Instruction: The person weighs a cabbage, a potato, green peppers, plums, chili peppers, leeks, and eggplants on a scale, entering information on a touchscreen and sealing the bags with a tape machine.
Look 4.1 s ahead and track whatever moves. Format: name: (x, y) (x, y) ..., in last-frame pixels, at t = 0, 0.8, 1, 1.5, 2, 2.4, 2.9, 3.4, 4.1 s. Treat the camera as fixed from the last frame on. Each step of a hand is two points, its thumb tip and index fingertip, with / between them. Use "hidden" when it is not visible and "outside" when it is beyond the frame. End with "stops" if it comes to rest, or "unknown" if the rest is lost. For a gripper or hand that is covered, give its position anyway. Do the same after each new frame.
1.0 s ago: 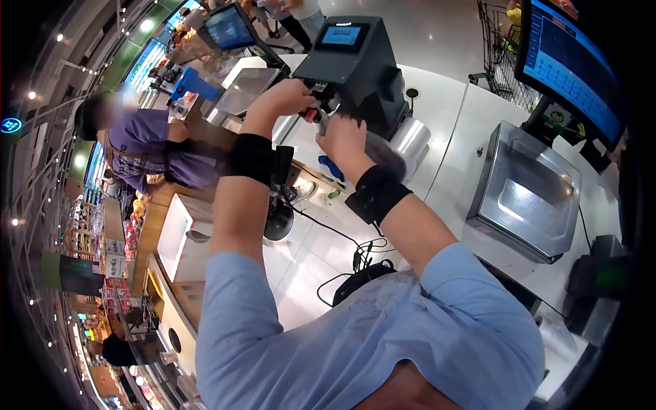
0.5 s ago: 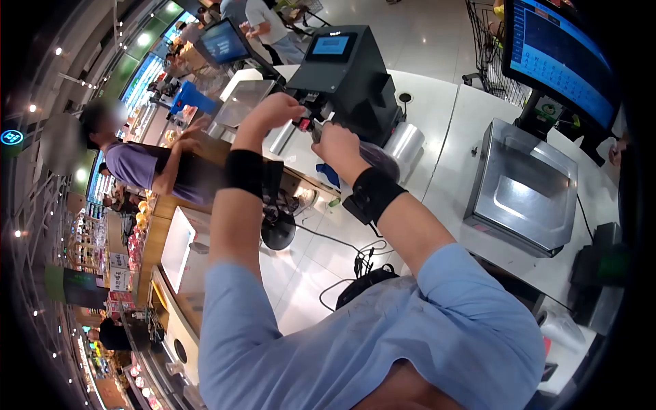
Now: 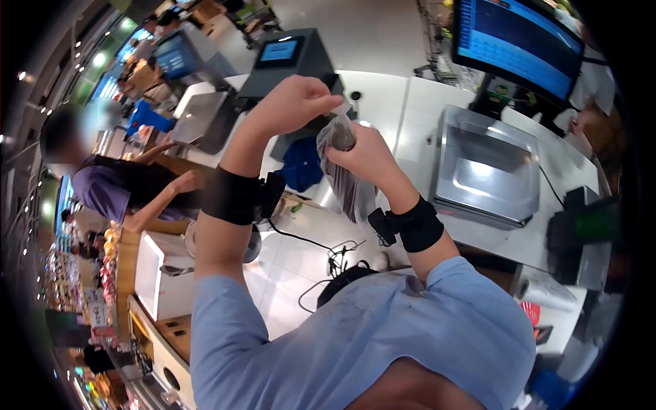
clear plastic bag of eggplants: (346, 172) (574, 179) (572, 175) (578, 130) hidden hidden hidden hidden hidden
roll of clear plastic bags: (352, 155) (347, 165) (348, 162) (356, 160) (370, 174) (389, 182) (389, 206) (391, 221) (389, 223)
left hand: (336, 100)/(322, 106) (337, 187)/(321, 176) (340, 193)/(320, 183) (350, 196)/(325, 181) (342, 175)/(341, 183) (374, 184)/(377, 191) (362, 168)/(386, 174) (340, 135)/(364, 127) (383, 137)/(374, 144)
right hand: (329, 148)/(339, 138) (599, 157)/(600, 163) (594, 151)/(593, 160) (590, 144)/(595, 154) (394, 195)/(399, 193) (392, 173)/(383, 182) (401, 201)/(384, 208) (402, 230)/(395, 223) (520, 204)/(514, 224)

